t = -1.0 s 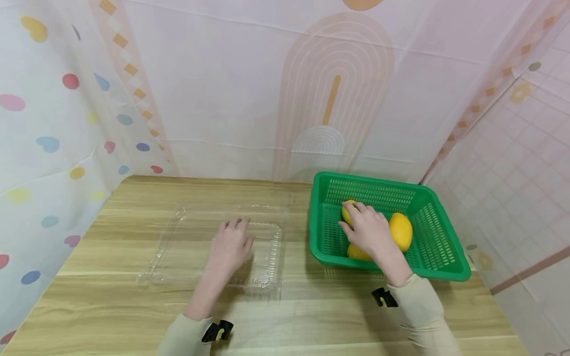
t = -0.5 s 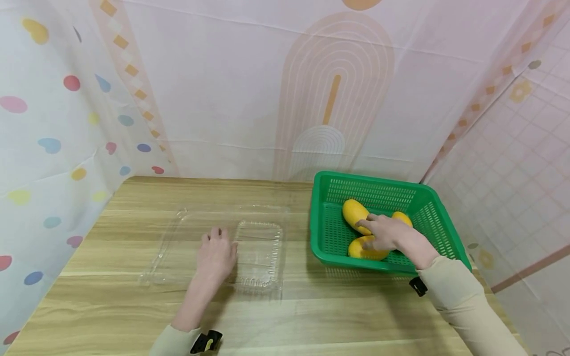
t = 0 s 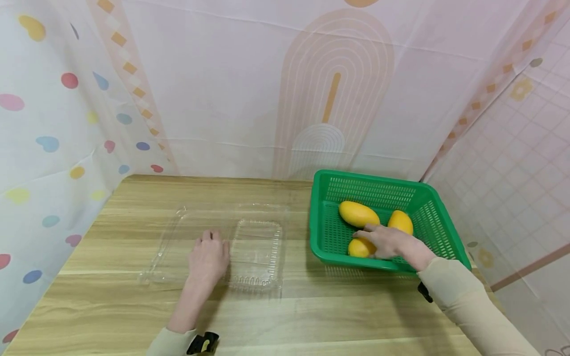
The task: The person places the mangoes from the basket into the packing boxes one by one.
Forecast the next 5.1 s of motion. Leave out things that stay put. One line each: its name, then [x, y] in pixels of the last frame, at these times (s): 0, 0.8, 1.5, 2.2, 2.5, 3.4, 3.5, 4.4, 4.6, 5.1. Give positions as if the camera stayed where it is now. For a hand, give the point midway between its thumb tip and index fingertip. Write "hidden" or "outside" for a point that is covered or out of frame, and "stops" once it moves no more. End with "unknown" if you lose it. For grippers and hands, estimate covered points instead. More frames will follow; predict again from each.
yellow mango: [368, 247] [365, 247] [359, 237] [333, 208] [307, 205] [257, 224] [256, 226] [244, 233] stops
right hand: [346, 246] [340, 246] [332, 234] [306, 204] [281, 199] [239, 204] [239, 206] [238, 210] [238, 205] [254, 183]

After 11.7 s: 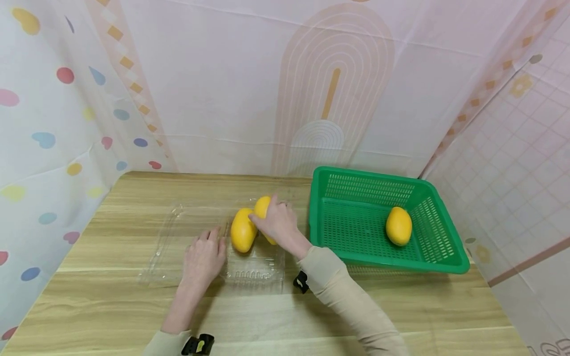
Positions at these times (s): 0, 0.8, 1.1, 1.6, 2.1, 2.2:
yellow mango: [267, 220] [267, 227] [267, 228] stops

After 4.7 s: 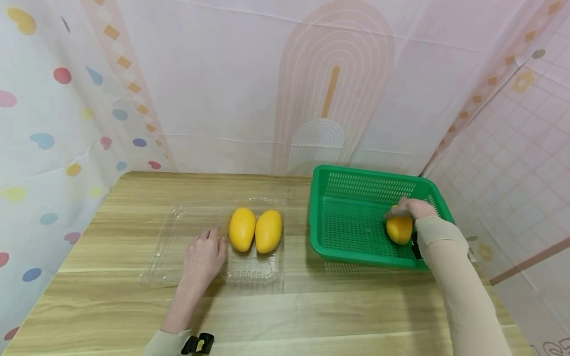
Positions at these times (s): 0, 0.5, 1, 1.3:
yellow mango: [399, 226] [397, 224] [393, 218] [386, 210]
right hand: [379, 207] [374, 211] [367, 206] [359, 199]

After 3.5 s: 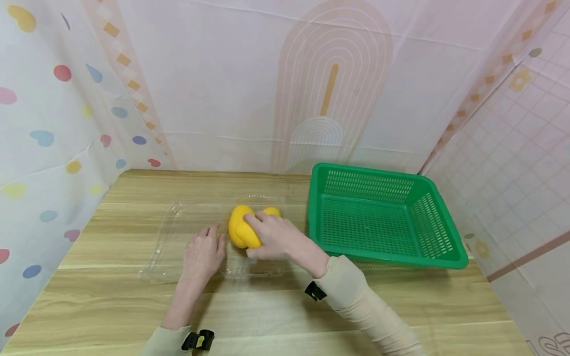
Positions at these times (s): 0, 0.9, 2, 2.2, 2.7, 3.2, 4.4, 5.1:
yellow mango: [256, 235] [246, 255] [247, 262] stops
left hand: [209, 228] [210, 228] [210, 227] [210, 228] [209, 227] [180, 223] [139, 239] [143, 215]
right hand: [235, 234] [221, 253] [220, 257] [223, 255] [247, 232] [270, 223] stops

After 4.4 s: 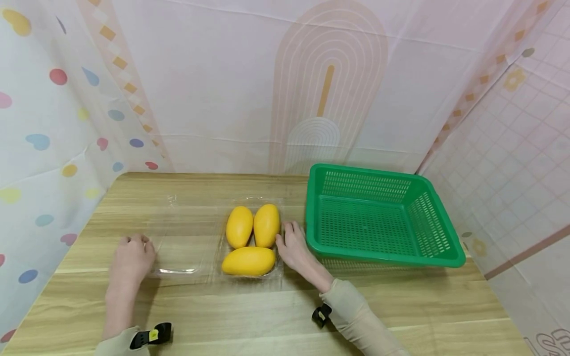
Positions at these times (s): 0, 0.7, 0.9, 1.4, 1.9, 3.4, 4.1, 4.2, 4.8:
clear plastic clamshell box: [216, 238] [218, 234] [220, 232] [234, 230] [247, 232] [251, 238] stops
left hand: [137, 242] [140, 218] [147, 213] [169, 205] [207, 210] [215, 222] stops
right hand: [267, 228] [267, 228] [266, 227] [266, 227] [267, 228] [265, 270] stops

